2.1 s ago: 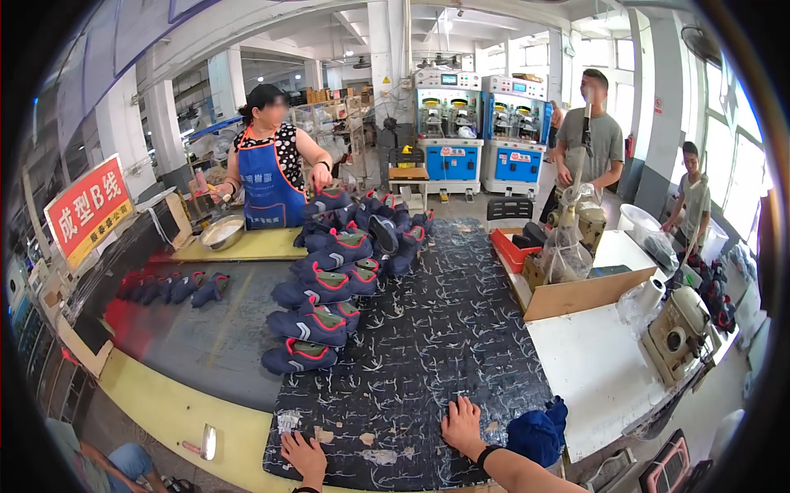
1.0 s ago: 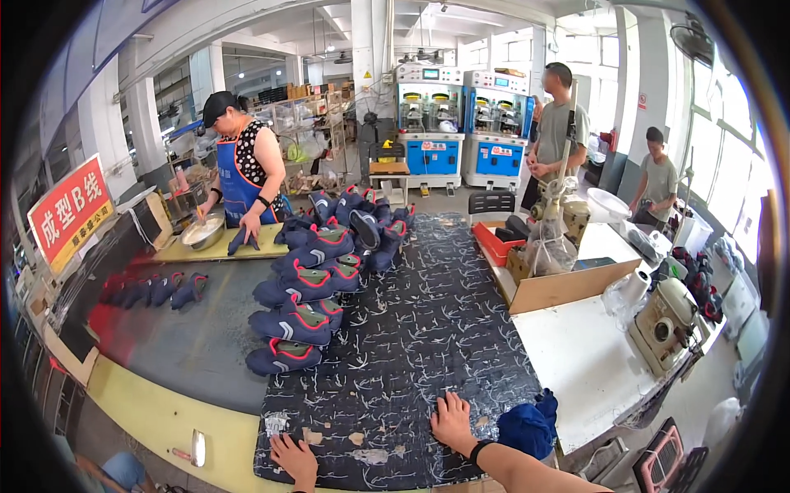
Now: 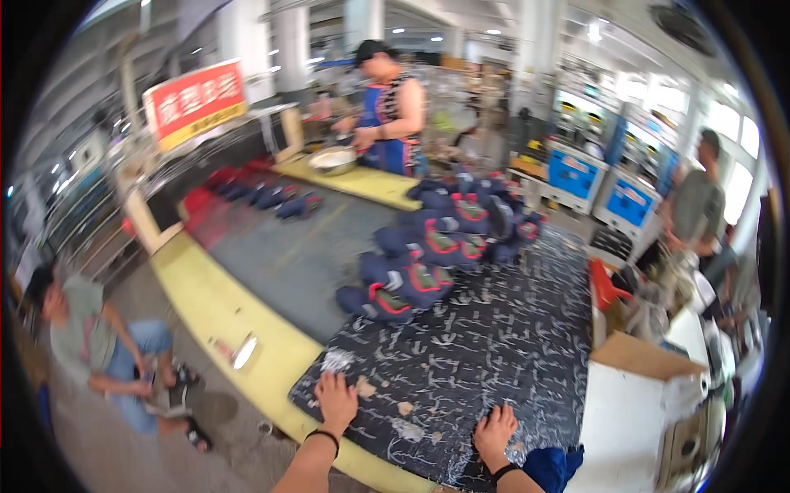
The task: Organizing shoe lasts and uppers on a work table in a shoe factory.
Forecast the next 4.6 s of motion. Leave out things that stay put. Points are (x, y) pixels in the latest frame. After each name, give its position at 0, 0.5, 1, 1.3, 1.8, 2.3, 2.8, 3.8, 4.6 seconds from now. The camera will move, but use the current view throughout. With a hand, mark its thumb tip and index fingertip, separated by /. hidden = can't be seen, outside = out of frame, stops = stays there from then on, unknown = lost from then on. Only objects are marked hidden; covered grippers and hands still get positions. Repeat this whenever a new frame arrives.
left hand: (352, 389)/(340, 376) (348, 390)/(335, 377) (348, 390)/(335, 376) (345, 391)/(333, 379) (344, 390)/(331, 377) (342, 389)/(330, 376) (342, 390)/(330, 376) (335, 384)/(324, 373) (338, 382)/(329, 371)

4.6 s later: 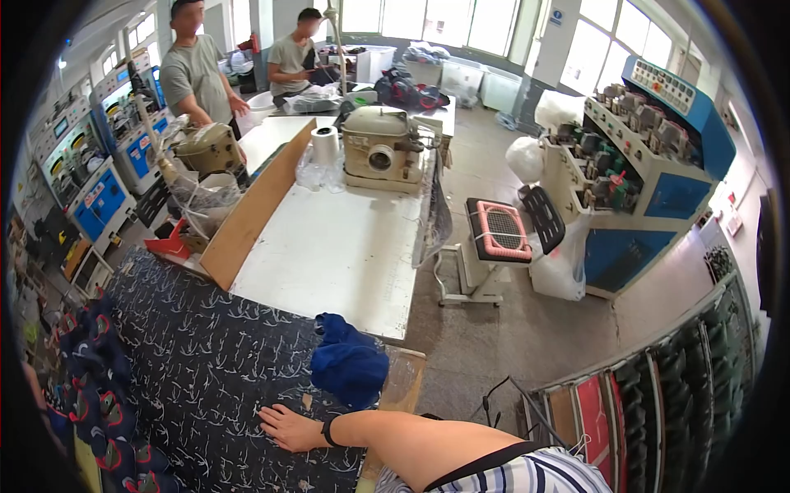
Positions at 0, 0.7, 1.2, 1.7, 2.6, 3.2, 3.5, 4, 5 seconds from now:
right hand: (276, 442)/(263, 424) (275, 442)/(262, 425) (276, 437)/(263, 420) (277, 447)/(262, 434) (286, 424)/(270, 410) (285, 422)/(269, 408) (285, 420)/(269, 407) (286, 422)/(270, 407) (279, 435)/(265, 421)

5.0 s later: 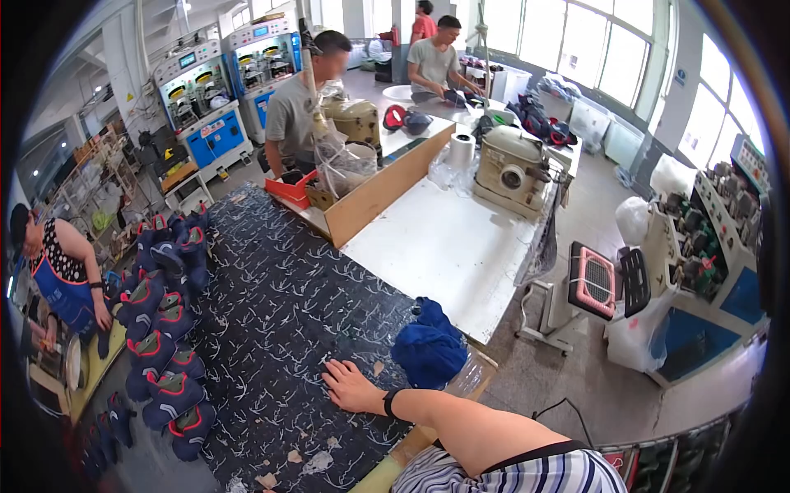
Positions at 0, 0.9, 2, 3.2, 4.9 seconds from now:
left hand: (262, 489)/outside (261, 490)/outside (268, 491)/outside (272, 486)/(258, 490) (274, 477)/(260, 481)

